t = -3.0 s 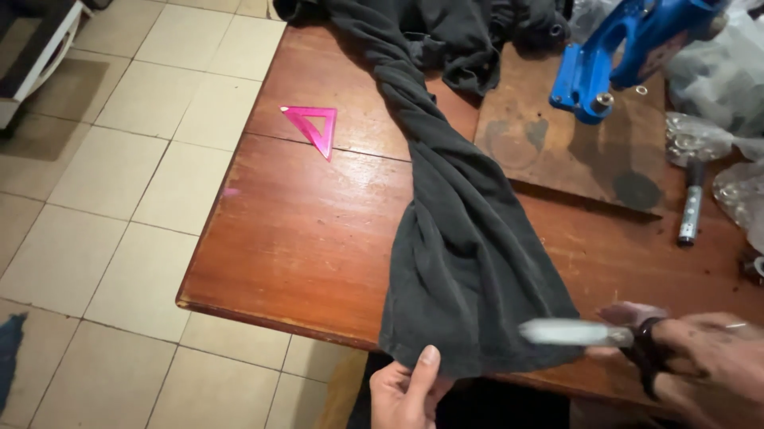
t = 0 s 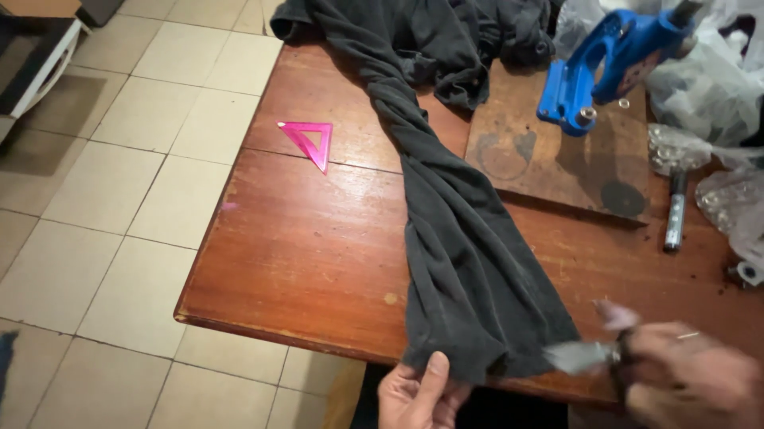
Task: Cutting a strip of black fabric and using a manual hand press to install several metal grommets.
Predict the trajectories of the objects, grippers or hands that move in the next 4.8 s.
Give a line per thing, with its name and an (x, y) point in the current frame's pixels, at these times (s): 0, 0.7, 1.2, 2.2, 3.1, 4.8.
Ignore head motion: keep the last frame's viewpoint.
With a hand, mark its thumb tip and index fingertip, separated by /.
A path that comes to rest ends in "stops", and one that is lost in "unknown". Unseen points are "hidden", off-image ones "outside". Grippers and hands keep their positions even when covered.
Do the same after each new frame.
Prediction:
black fabric garment: (460, 232) (444, 233) (424, 249) (422, 250) (423, 253) (429, 252)
black-handled scissors: hidden (631, 376) (604, 364) (565, 366) (565, 372) hidden
small pink fabric scrap: hidden (605, 335) (642, 346) (630, 341) (538, 321) hidden
left hand: (441, 357)/(448, 337) (420, 336)/(431, 309) (430, 354)/(447, 348) (442, 364)/(461, 358) (440, 362)/(443, 340) (392, 352)/(395, 329)

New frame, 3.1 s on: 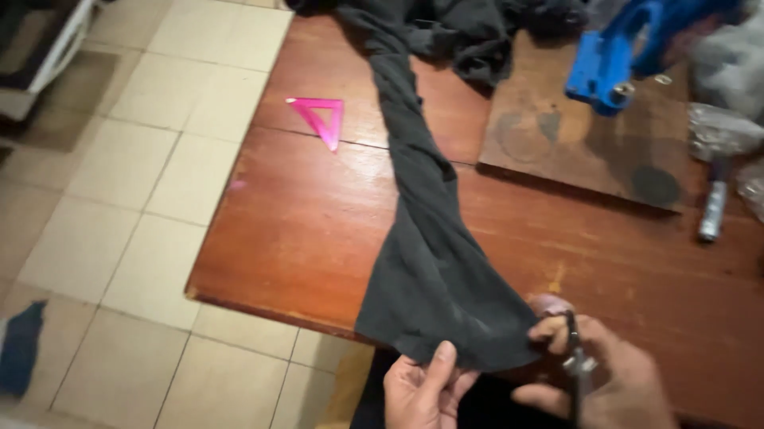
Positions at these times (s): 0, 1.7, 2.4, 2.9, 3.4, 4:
black fabric garment: (430, 232) (436, 232) (381, 154) (364, 123) (370, 128) (370, 128)
black-handled scissors: (578, 361) hidden (735, 338) (758, 337) outside outside
small pink fabric scrap: (550, 305) hidden hidden outside outside outside
left hand: (446, 348)/(449, 324) (395, 339)/(399, 315) (338, 255)/(309, 205) (440, 216)/(437, 200) (571, 90)/(598, 49) (552, 143)/(581, 113)

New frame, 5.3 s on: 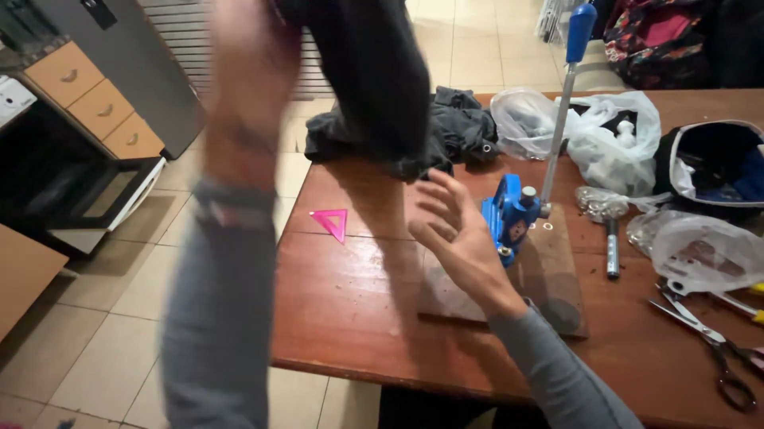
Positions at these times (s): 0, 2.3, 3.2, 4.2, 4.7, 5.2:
black fabric garment: (376, 77) (486, 374) (494, 397) (491, 413) (490, 420) (491, 422)
left hand: (301, 54)/(310, 44) (477, 411)/(474, 401) (454, 401)/(458, 394) unknown
right hand: (415, 228)/(427, 183) (627, 381)/(591, 319) outside/(644, 414) (679, 255)/(686, 248) (703, 251)/(709, 257) (549, 280)/(544, 270)

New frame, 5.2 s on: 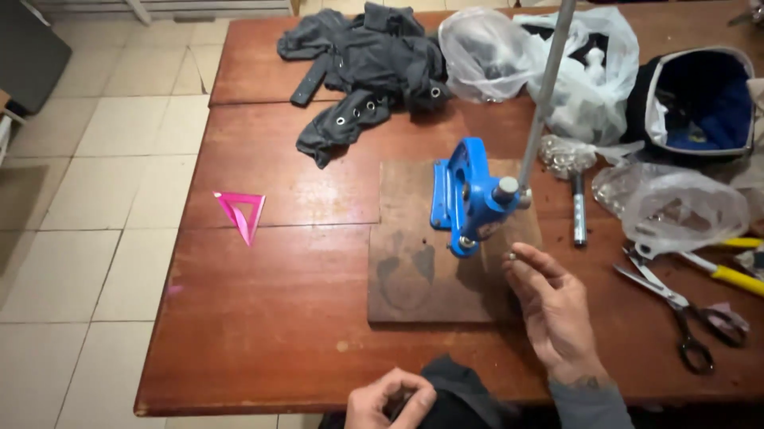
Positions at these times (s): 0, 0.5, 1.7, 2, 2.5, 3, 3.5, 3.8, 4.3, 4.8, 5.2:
black fabric garment: (460, 399) (462, 404) (488, 387) (478, 357) (469, 319) (477, 328) (467, 328) (471, 325) (478, 338) (476, 345) (472, 349)
metal grommet: (510, 256) hidden (472, 243) (472, 243) hidden hidden hidden hidden hidden hidden hidden
left hand: (427, 391)/(424, 395) (434, 397)/(432, 402) (422, 328)/(420, 340) (428, 286)/(433, 288) (439, 231)/(442, 228) (449, 232)/(445, 213) (471, 241)/(464, 216) (472, 242)/(464, 217) (478, 253)/(467, 225) (469, 256)/(457, 228) (468, 256)/(458, 232)
right hand: (526, 260)/(518, 246) (471, 237)/(478, 224) (541, 332)/(524, 334) (510, 283)/(493, 289) (485, 223)/(470, 227) (478, 223)/(474, 208) (479, 219)/(485, 201) (479, 219)/(483, 191) (530, 181)/(537, 171) (520, 234)/(514, 228) (480, 247)/(483, 237)

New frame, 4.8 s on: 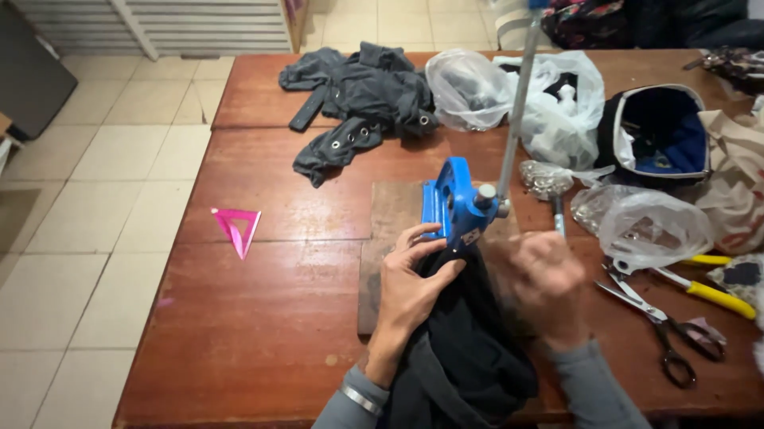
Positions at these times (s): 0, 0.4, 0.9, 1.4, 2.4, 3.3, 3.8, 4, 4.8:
black fabric garment: (466, 352) (462, 356) (463, 358) (459, 360) (464, 333) (466, 351) (467, 338) (505, 390) (484, 370)
metal grommet: hidden hidden hidden hidden hidden (459, 253) (479, 263) (557, 352) (519, 323)
left hand: (458, 265)/(447, 240) (456, 266)/(447, 243) (457, 265)/(448, 242) (456, 264)/(449, 240) (461, 260)/(450, 238) (434, 267)/(430, 248) (439, 263)/(446, 260) (432, 372)/(432, 374) (416, 310)/(410, 311)
right hand: (504, 245)/(498, 238) (467, 257)/(470, 246) (464, 257)/(462, 244) (464, 263)/(463, 249) unknown

